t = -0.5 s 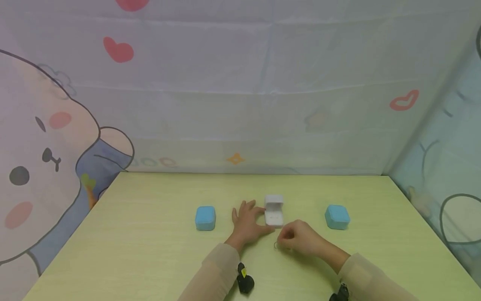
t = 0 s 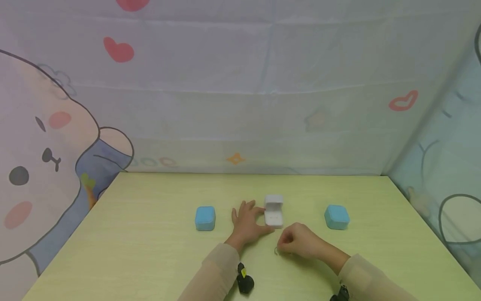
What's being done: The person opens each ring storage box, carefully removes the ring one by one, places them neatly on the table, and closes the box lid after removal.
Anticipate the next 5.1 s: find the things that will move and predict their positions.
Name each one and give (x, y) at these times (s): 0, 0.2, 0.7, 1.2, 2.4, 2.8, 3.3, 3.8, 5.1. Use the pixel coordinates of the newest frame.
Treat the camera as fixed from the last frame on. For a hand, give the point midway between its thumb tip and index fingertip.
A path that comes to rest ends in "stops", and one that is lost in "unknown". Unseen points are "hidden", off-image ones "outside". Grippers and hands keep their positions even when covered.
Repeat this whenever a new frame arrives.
right hand: (274, 242) (275, 244) (276, 245) (277, 246) (276, 247) (275, 244) (273, 237) (274, 230) (278, 207)

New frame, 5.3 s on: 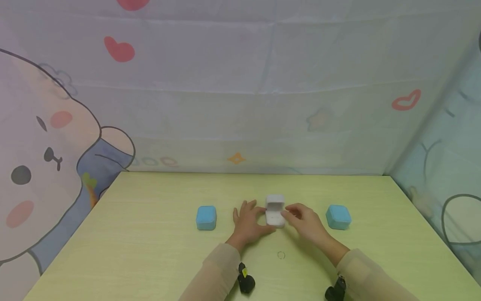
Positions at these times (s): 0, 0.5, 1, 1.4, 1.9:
right hand: (280, 206) (281, 202) (281, 198) (281, 195) unknown

